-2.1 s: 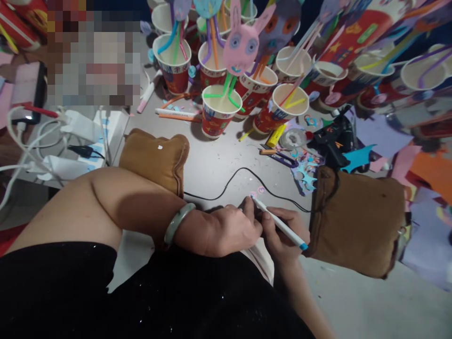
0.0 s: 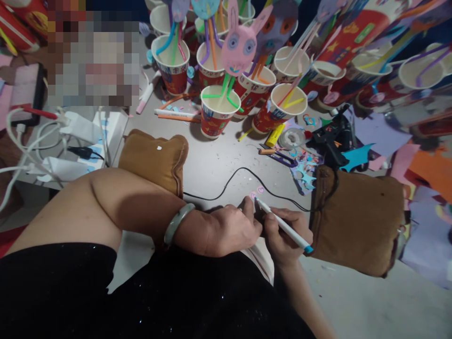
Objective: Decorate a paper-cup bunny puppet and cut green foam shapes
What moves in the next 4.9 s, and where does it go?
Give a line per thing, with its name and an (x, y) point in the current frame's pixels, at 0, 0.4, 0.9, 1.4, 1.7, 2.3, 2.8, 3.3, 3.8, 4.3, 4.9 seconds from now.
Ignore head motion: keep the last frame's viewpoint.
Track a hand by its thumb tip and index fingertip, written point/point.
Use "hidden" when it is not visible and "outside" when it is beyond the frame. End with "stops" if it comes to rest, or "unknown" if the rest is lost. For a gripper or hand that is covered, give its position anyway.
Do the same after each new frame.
white marker with blue end: (284, 226) (284, 227) (286, 226) (287, 226) (285, 225) (289, 225) (299, 217) (302, 221) (299, 217) stops
left hand: (249, 224)/(251, 215) (250, 224)/(252, 215) (252, 223)/(251, 213) (256, 227)/(260, 215) (256, 230)/(264, 217) (256, 238)/(259, 236) (257, 227)/(266, 217) (260, 239)/(269, 210) (259, 236)/(266, 213) (259, 234)/(263, 214) (257, 234)/(261, 215)
right hand: (269, 213)/(271, 212) (267, 215)/(271, 214) (271, 214)/(275, 210) (271, 213)/(275, 210) (271, 212)/(274, 210) (276, 213)/(278, 210) (285, 208)/(289, 202) (284, 211)/(291, 206) (279, 206)/(285, 202) (281, 207)/(285, 205) (278, 207)/(282, 206)

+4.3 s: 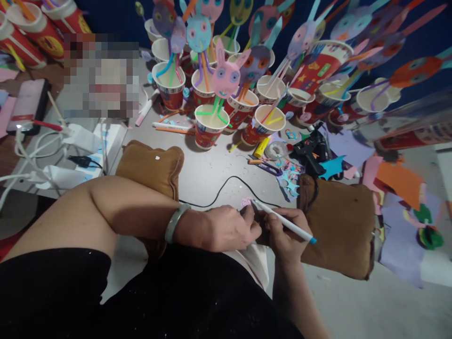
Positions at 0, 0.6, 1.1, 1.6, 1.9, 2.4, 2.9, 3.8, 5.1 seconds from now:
left hand: (250, 239)/(253, 220) (247, 239)/(251, 220) (248, 245)/(253, 220) (248, 252)/(256, 223) (248, 256)/(254, 228) (248, 234)/(252, 219) (248, 237)/(252, 219) (248, 238)/(252, 221) (244, 228)/(244, 220)

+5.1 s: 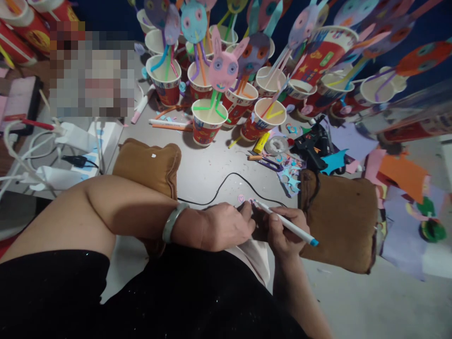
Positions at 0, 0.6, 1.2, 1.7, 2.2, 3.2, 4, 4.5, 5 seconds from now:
white marker with blue end: (287, 224) (283, 222) (281, 221) (281, 221) (281, 221) (283, 223) (290, 225) (293, 222) (346, 203)
left hand: (245, 225)/(244, 218) (245, 226)/(243, 218) (244, 226)/(243, 218) (244, 226)/(244, 218) (245, 225)/(246, 218) (244, 227)/(243, 219) (244, 227)/(245, 219) (251, 230)/(252, 229) (269, 207)/(264, 199)
right hand: (269, 213)/(271, 208) (266, 212)/(267, 208) (265, 212)/(265, 209) (265, 212)/(265, 209) (266, 211)/(265, 208) (265, 213)/(266, 212) (273, 212)/(274, 211) (277, 211)/(279, 206) (315, 187)/(318, 183)

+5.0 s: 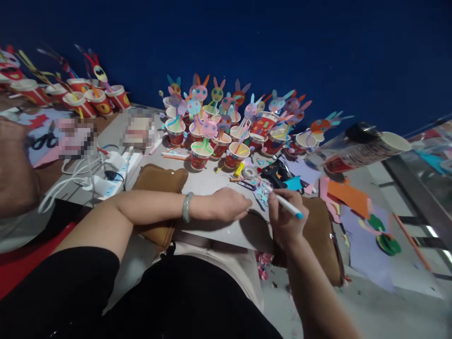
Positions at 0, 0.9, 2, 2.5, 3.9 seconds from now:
white marker with blue end: (287, 204) (277, 178) (275, 177) (278, 176) (261, 188)
left hand: (245, 213)/(242, 209) (248, 180)/(239, 178) (252, 180)/(244, 178) (256, 178)/(250, 178) (253, 172)/(253, 177)
right hand: (269, 195)/(271, 192) (275, 170)/(276, 177) (275, 170)/(279, 176) (275, 172)/(278, 177) (261, 185)/(252, 186)

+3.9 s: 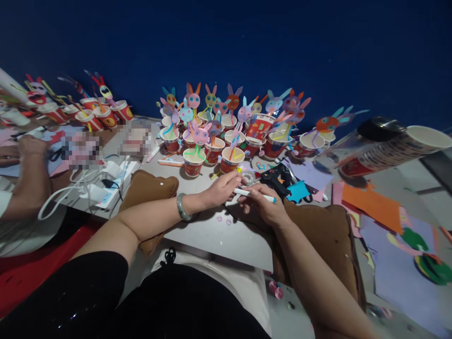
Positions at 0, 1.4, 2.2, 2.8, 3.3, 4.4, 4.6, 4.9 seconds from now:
white marker with blue end: (255, 195) (157, 167) stops
yellow glue stick: (239, 170) (236, 173) (265, 182) (261, 185) (253, 190) (258, 191) (258, 193) (251, 195)
left hand: (242, 178)/(244, 184) (188, 185)/(187, 182) (222, 216)/(223, 216) (217, 217)/(218, 217) (237, 196)/(232, 182) (212, 184)/(220, 183) (220, 190)/(224, 190) (233, 193)/(234, 191)
right hand: (250, 192)/(242, 193) (237, 181)/(232, 178) (263, 182)/(267, 181) (261, 191)/(253, 186) (252, 194)/(250, 186) (257, 195)/(258, 189) (256, 198)/(257, 190) (249, 199)/(252, 193)

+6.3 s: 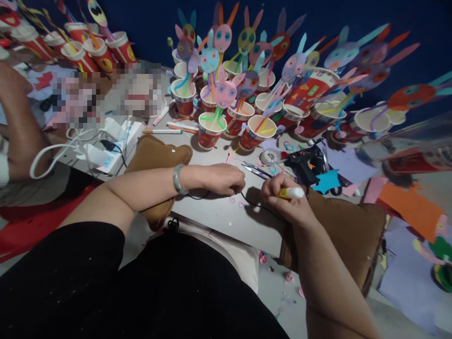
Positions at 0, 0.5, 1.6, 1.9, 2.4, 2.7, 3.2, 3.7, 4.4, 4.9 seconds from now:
yellow glue stick: (291, 193) (254, 210) (281, 186) (276, 185) (277, 185) (272, 187) (279, 184) (287, 184) (273, 185) (261, 189)
small pink cutout: (242, 205) hidden (258, 186) (254, 186) (254, 185) (253, 181) hidden hidden hidden hidden
left hand: (232, 192)/(236, 195) (233, 199)/(232, 198) (245, 194)/(248, 189) (251, 192)/(251, 187) (249, 185)/(249, 186) (247, 183)/(247, 184) (244, 174)/(245, 176) (245, 182)/(241, 180) (239, 178)/(237, 182) (234, 178)/(235, 183)
right hand: (266, 198)/(274, 194) (242, 205)/(238, 203) (260, 186)/(263, 188) (254, 188)/(258, 188) (254, 187)/(259, 185) (254, 186)/(255, 183) (261, 182)/(259, 181) (268, 181)/(267, 183) (260, 183)/(260, 188) (258, 191)/(250, 180)

